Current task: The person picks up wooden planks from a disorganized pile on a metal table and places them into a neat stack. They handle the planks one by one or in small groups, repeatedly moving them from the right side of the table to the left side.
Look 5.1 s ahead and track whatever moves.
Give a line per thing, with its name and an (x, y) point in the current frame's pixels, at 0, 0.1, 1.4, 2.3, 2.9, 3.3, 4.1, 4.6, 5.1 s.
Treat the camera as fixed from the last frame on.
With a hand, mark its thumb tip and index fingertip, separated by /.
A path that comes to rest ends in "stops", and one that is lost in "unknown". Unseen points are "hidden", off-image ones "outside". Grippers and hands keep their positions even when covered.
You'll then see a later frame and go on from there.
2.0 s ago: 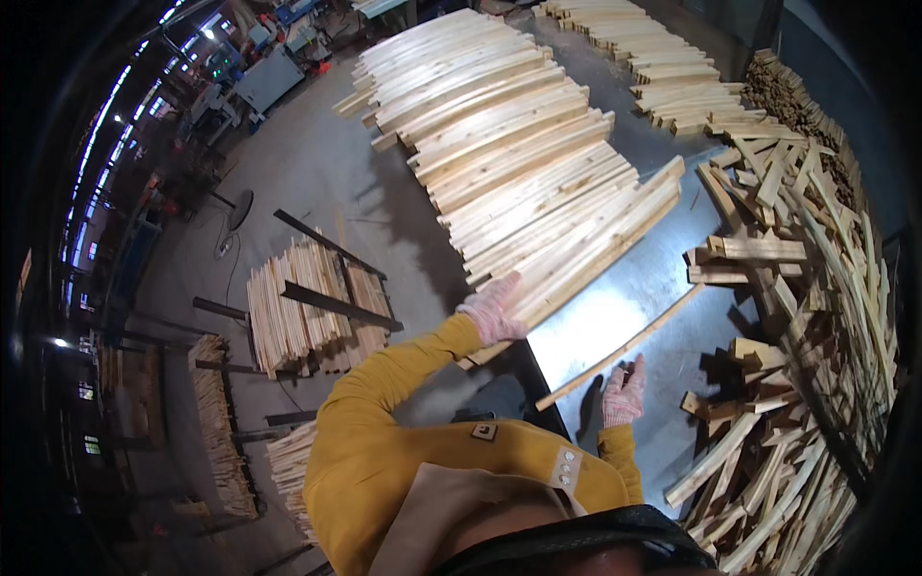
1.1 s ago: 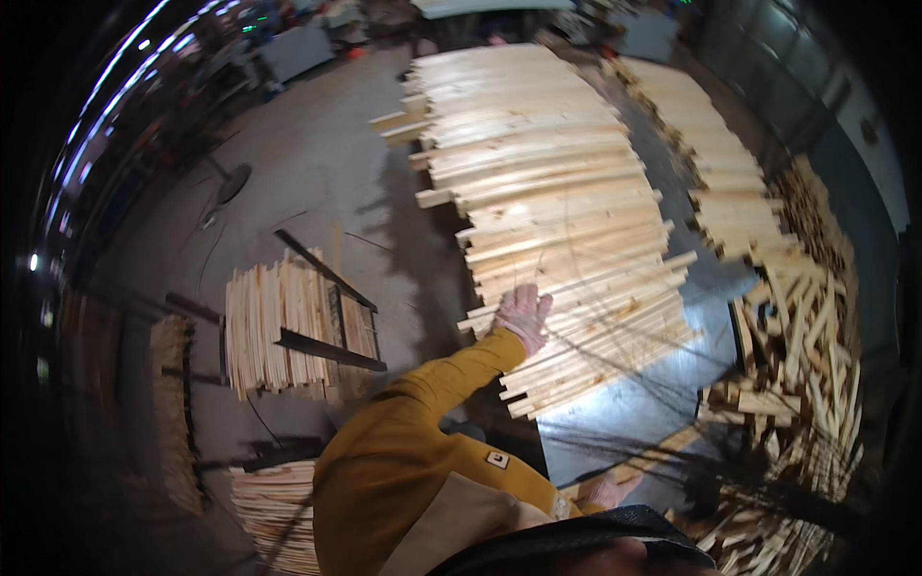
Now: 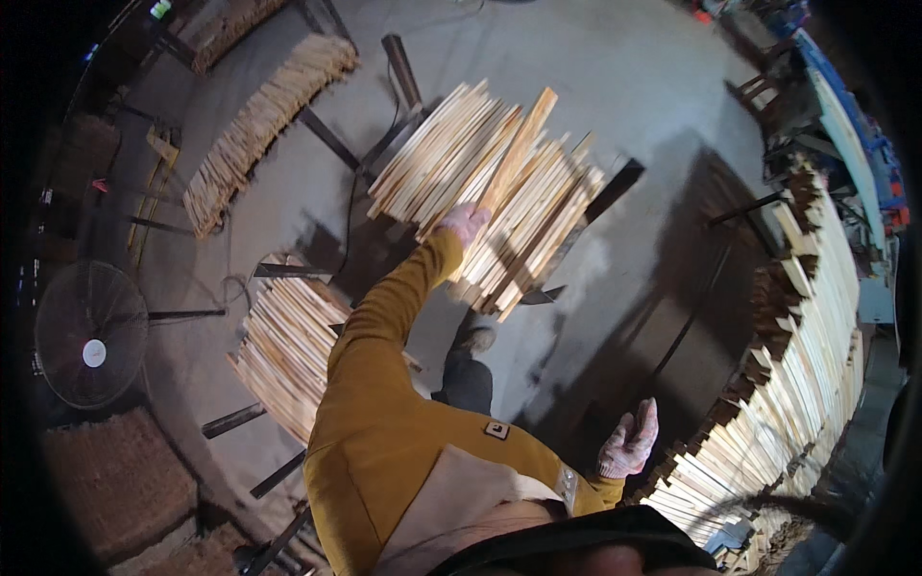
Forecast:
brownish curved wooden plank: (510, 163) (498, 176) (537, 220) hidden hidden hidden hidden hidden hidden
small bunch of curved planks: hidden hidden hidden outside outside outside outside outside (618, 570)
left hand: (486, 210)/(481, 210) (482, 217)/(471, 219) (519, 257)/(514, 255) outside outside outside outside outside outside/(608, 571)
right hand: (632, 421)/(653, 407) (616, 402)/(634, 383) (548, 451)/(563, 436) outside outside outside outside outside outside

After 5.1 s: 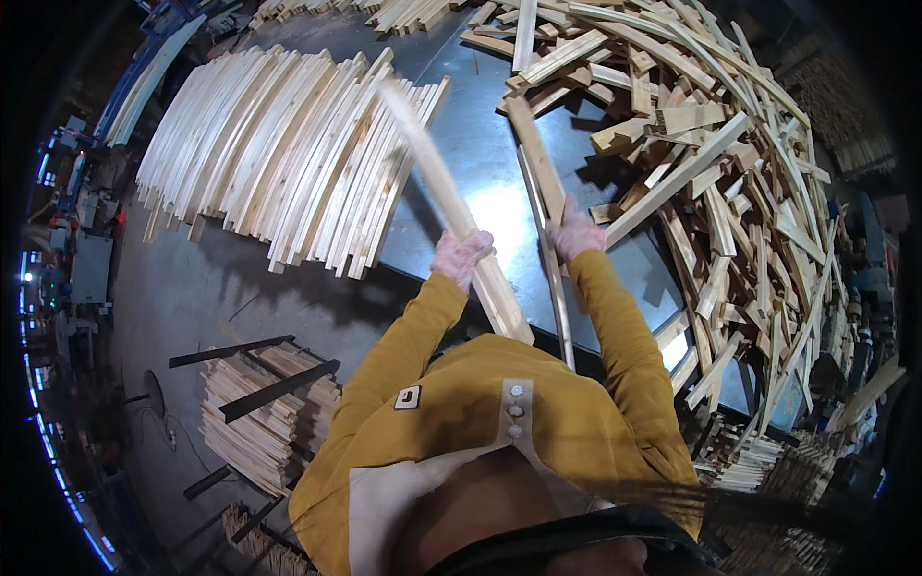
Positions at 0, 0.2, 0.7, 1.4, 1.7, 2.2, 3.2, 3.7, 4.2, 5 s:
small bunch of curved planks: (455, 213) (480, 200) (459, 222) (462, 198) (457, 212) (476, 203) (480, 212) (468, 204) (268, 126) hidden
flat tan wooden plank: (543, 173) (515, 199) (470, 219) hidden hidden hidden hidden hidden hidden hidden
thin curved wooden plank: (550, 259) (550, 259) (522, 199) (490, 185) hidden hidden hidden hidden hidden hidden
wide curved wooden plank: (677, 179) (677, 179) (677, 179) (653, 205) (631, 234) (558, 218) (558, 218) (558, 218) (558, 218) (503, 218)
left hand: (471, 232)/(470, 221) (483, 196)/(486, 199) (469, 237)/(466, 227) (451, 268)/(417, 229) (457, 273)/(416, 240) (464, 227)/(480, 230) (479, 259)/(470, 254) (480, 277)/(437, 245) (266, 189)/(244, 163) (493, 266)/(499, 269)
right hand: (550, 223)/(571, 200) (508, 205)/(509, 195) (538, 309)/(552, 281) (584, 265)/(626, 257) (579, 347)/(617, 320) (487, 273)/(505, 246) (486, 279)/(497, 271) (496, 317)/(502, 296) (507, 271)/(521, 255) (565, 213)/(578, 213)

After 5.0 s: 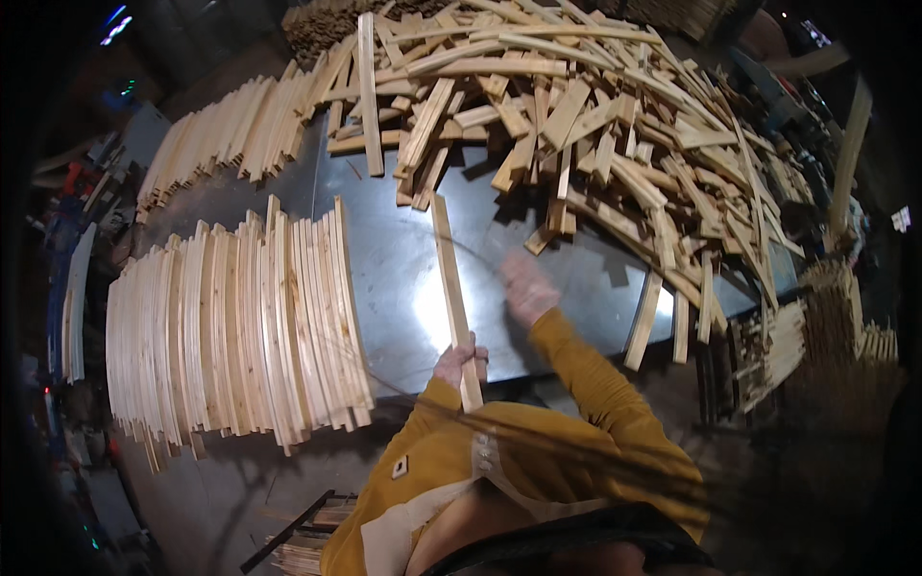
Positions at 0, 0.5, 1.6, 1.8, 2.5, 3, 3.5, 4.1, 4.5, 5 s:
wide curved wooden plank: (455, 300) (502, 83) (421, 338) (415, 338) (407, 335) stops
narrow pale wooden plank: hidden hidden (482, 308) (480, 321) (605, 258) (785, 376) (779, 343) hidden hidden hidden
golden wooden plank: hidden hidden (544, 266) (544, 266) (544, 266) (491, 264) (521, 286) (563, 318) (523, 315) (451, 339)
few curved wooden planks: hidden hidden hidden hidden hidden (745, 268) (745, 268) (728, 262) (712, 291) (567, 302)
left hand: (472, 346)/(477, 344) (528, 140)/(499, 141) (420, 351)/(447, 347) (436, 355)/(427, 363) (622, 314)/(602, 291) (507, 319)/(478, 298) (534, 301)/(510, 297) (579, 353)/(557, 347) (551, 351)/(540, 352) (478, 357)/(451, 363)
right hand: (506, 268)/(516, 258) (549, 172)/(565, 168) (510, 340)/(502, 347) (521, 333)/(503, 363) (569, 408)/(604, 373) (755, 393)/(753, 403) (768, 348)/(767, 346) (750, 310)/(757, 295) (742, 359)/(736, 347) (588, 369)/(576, 360)

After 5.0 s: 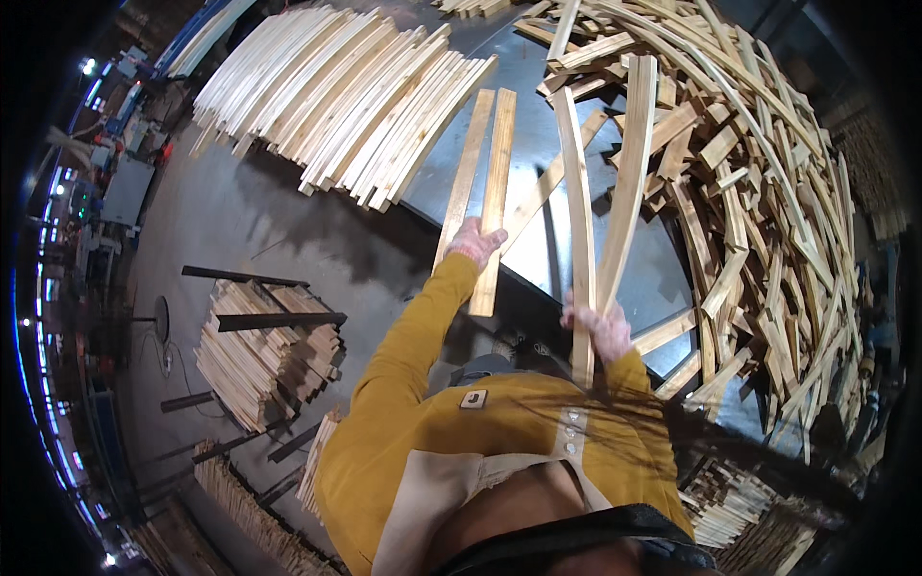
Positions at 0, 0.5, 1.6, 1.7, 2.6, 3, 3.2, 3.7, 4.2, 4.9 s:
wide curved wooden plank: (464, 180) (464, 180) (464, 180) (464, 180) (464, 180) (470, 188) (470, 185) (467, 188) (278, 251) (267, 323)
golden wooden plank: (494, 202) (518, 217) (499, 191) (501, 191) hidden hidden hidden hidden hidden hidden
few curved wooden planks: (602, 223) (548, 213) (545, 186) (545, 188) (585, 202) (585, 202) (585, 202) (585, 202) (564, 200) (521, 172)
left hand: (502, 232)/(479, 226) (519, 252)/(522, 245) (495, 246)/(488, 222) (493, 254)/(476, 223) (492, 258)/(475, 229) (452, 252)/(449, 250) (425, 241)/(425, 242) (441, 260)/(431, 249) (328, 319)/(313, 322) (290, 338)/(293, 342)
right hand: (576, 304)/(574, 295) (535, 250)/(556, 250) (512, 232)/(566, 220) (513, 236)/(566, 224) (492, 234)/(511, 218) (554, 190)/(550, 175) (524, 182)/(518, 183) (546, 171)/(572, 147) (573, 257)/(593, 234) (537, 216)/(547, 227)

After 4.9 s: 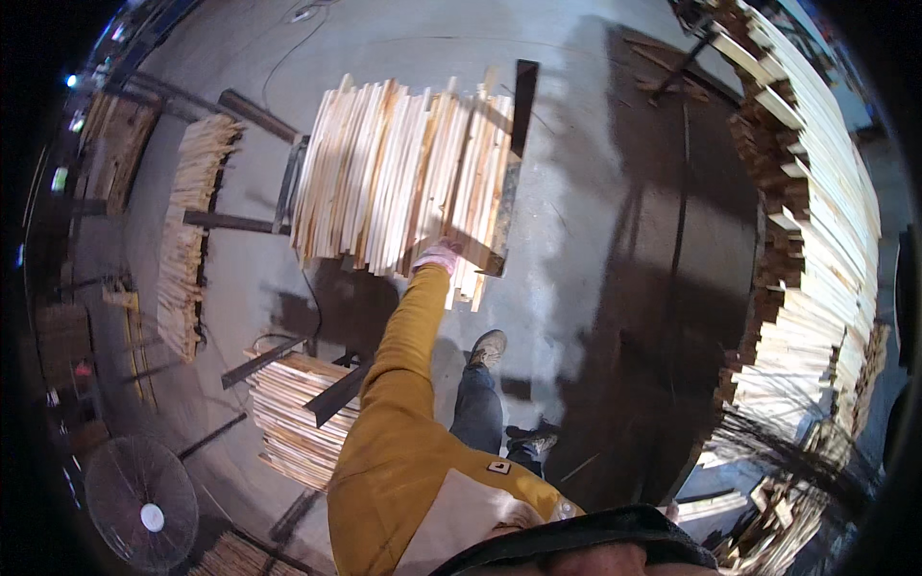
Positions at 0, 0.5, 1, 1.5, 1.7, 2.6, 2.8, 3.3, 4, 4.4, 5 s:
few curved wooden planks: (706, 505) (670, 539) (696, 523) (721, 492) (748, 477) (730, 514) (725, 484) (800, 407) (804, 322) hidden hidden
bunch of flat wooden planks: hidden (811, 477) (811, 477) (811, 477) (811, 477) (811, 477) (811, 477) (811, 477) (811, 477) (816, 481) (764, 502)
left hand: (455, 250)/(447, 247) (602, 489)/(607, 478) (652, 526)/(661, 508) (666, 495)/(686, 462) (684, 486)/(706, 448) (714, 493)/(729, 458) (681, 516)/(702, 467) (740, 431)/(770, 386) (765, 329)/(776, 304) (762, 470)/(775, 434) (735, 521)/(737, 512)
right hand: (671, 507)/(661, 504) (662, 532)/(657, 517) (653, 534)/(661, 527) (623, 540)/(629, 533) (643, 529)/(652, 524) (711, 521)/(708, 499) (688, 480)/(685, 469) (683, 486)/(678, 473) (704, 485)/(704, 478) (789, 481)/(793, 488) (742, 561)/(746, 561)

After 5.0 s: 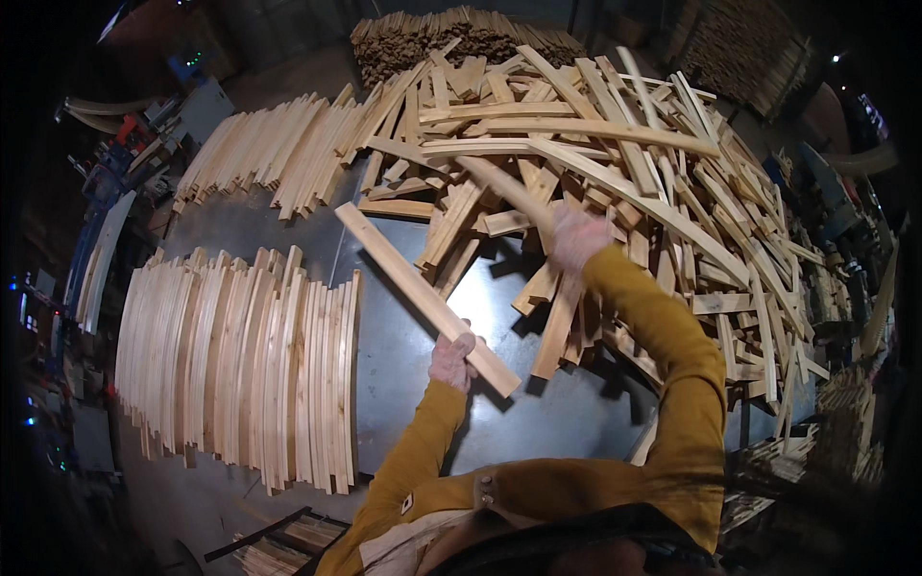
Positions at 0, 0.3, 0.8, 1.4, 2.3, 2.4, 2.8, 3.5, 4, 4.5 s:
bunch of flat wooden planks: (426, 298) (455, 282) (437, 293) (407, 322) (343, 311) (354, 306) (417, 342) (400, 395) (394, 386) (393, 383)
slim wooden plank: (519, 199) (420, 248) hidden hidden hidden hidden hidden hidden hidden hidden
long tan curved plank: (605, 130) (605, 130) (570, 160) (404, 357) (336, 331) (342, 319) (426, 346) (424, 386) hidden hidden
long pale curved plank: (648, 204) (648, 204) (648, 204) (570, 182) (554, 261) (554, 261) (554, 261) (554, 261) (554, 261) (486, 323)
left hand: (466, 334)/(464, 323) (498, 323)/(495, 309) (478, 335)/(476, 324) (437, 378)/(444, 352) (385, 358)/(385, 350) (389, 343)/(385, 333) (416, 358)/(427, 350) (423, 450)/(389, 433) (425, 450)/(387, 435) (417, 437)/(390, 423)
right hand: (558, 240)/(566, 219) (532, 241)/(549, 219) (587, 194)/(614, 176) (575, 170)/(606, 158) (386, 242)/(399, 222) (402, 279)/(407, 265) (475, 392)/(458, 394) (480, 439)/(469, 444) (411, 209)/(422, 196) (479, 326)/(485, 314)

